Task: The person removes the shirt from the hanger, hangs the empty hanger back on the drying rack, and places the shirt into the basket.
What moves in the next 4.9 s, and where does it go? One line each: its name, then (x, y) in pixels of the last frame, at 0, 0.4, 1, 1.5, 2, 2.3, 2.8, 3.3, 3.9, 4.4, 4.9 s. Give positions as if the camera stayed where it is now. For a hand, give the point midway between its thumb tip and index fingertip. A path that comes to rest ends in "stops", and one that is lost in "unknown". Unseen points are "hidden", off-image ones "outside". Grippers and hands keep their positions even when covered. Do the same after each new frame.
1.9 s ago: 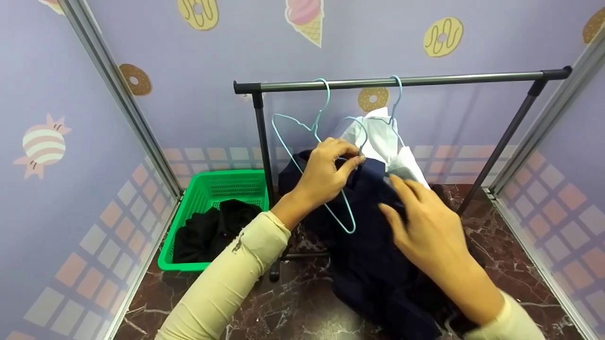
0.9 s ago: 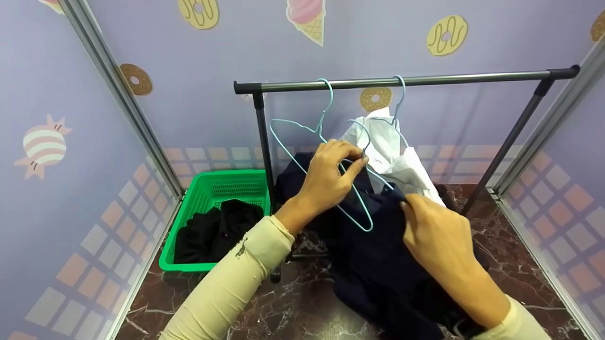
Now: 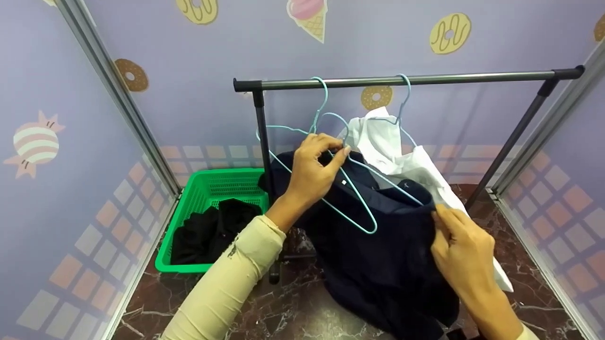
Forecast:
navy blue shirt: (378, 241) (377, 241) (383, 241) (380, 243) (376, 241) (373, 240) (370, 243) (368, 245) (368, 252) stops
light blue wire hanger: (350, 172) (349, 169) (346, 169) (344, 168) (340, 169) (336, 167) (341, 174) (358, 185) (375, 195) (385, 198) (386, 199)
left hand: (345, 146) (340, 139) (331, 141) (326, 143) (327, 142) (324, 140) (334, 148) (356, 158) (376, 167) (385, 173) (341, 202)
right hand: (430, 206) (441, 207) (453, 199) (443, 200) (425, 206) (417, 207) (404, 212) (405, 229) (407, 224) (394, 188) (399, 189)

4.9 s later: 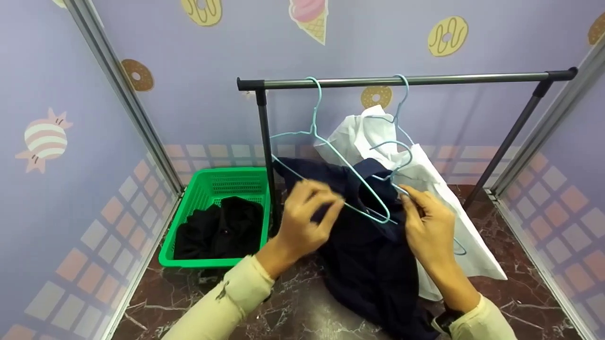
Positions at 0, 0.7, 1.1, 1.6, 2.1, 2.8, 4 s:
navy blue shirt: (364, 246) (368, 247) (367, 248) (368, 250) (365, 249) (368, 250) (364, 258)
light blue wire hanger: (385, 195) (388, 198) (384, 205) (383, 205) (381, 204) (389, 205) (423, 197)
turquoise wire hanger: (320, 165) (296, 165) (273, 157) stops
left hand: (340, 197) (332, 199) (333, 177) (336, 183) (328, 183) (319, 182) (299, 183)
right hand: (397, 186) (400, 190) (392, 196) (389, 196) (391, 195) (400, 195) (436, 183)

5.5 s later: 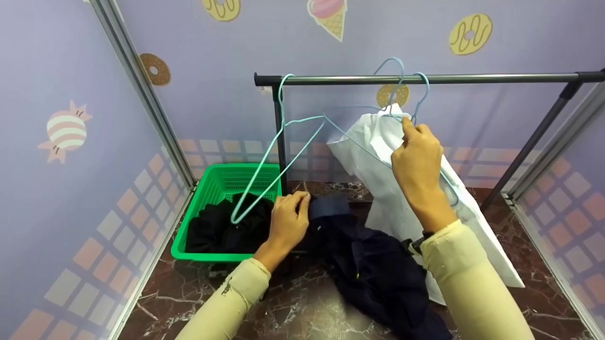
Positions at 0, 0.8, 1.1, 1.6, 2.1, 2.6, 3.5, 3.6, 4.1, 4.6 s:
navy blue shirt: (373, 266) (376, 270) (377, 274) (379, 277) (377, 277) (374, 277) (343, 259) (333, 249) (281, 229) (234, 194)
light blue wire hanger: (389, 134) (377, 138) (376, 137) (376, 136) (374, 135) (374, 135) (384, 137) (385, 137) (383, 143) (387, 148)
left hand: (307, 193) (320, 203) (329, 215) (362, 244) (359, 257) (350, 251) (306, 221) (296, 217) (243, 212) (188, 182)
right hand: (402, 126) (390, 141) (390, 143) (389, 146) (385, 144) (384, 146) (398, 144) (398, 139) (393, 139) (398, 151)

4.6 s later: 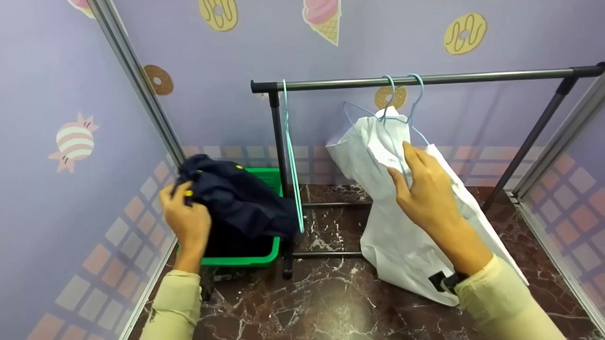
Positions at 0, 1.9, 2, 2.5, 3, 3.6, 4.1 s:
navy blue shirt: (236, 198) (242, 229) (242, 229) (240, 229) (239, 229) (230, 225) hidden
white shirt: (402, 215) (402, 215) (402, 215) (406, 207) (407, 207) (418, 195) hidden
light blue wire hanger: (410, 138) (410, 138) (410, 138) (410, 138) (410, 138) (426, 126) hidden
left hand: (191, 187) (243, 228) (243, 228) unknown
right hand: (394, 151) (435, 164) (436, 164) (443, 169) (448, 173) (470, 170) unknown

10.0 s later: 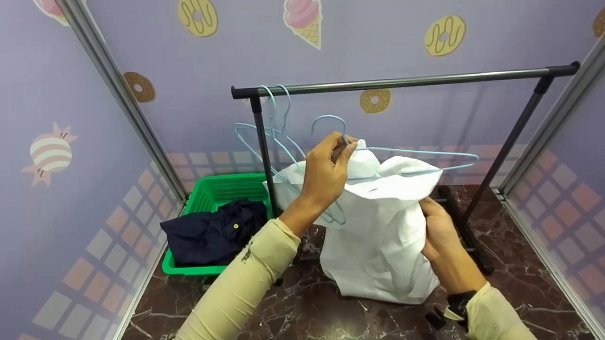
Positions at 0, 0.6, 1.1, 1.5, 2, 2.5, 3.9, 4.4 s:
white shirt: (373, 225) (371, 231) (368, 241) (364, 242) (364, 245) (362, 246) (357, 247) (358, 249)
light blue wire hanger: (354, 163) (360, 172) (381, 184) (379, 185) (384, 188) (405, 183) (436, 159) (422, 137)
left hand: (352, 140) (360, 154) (379, 167) (372, 169) (357, 173) (338, 174) (312, 173) (311, 176)
right hand: (404, 185) (447, 182) (388, 169) (385, 169) (390, 172) (410, 167) (447, 142) (426, 120)

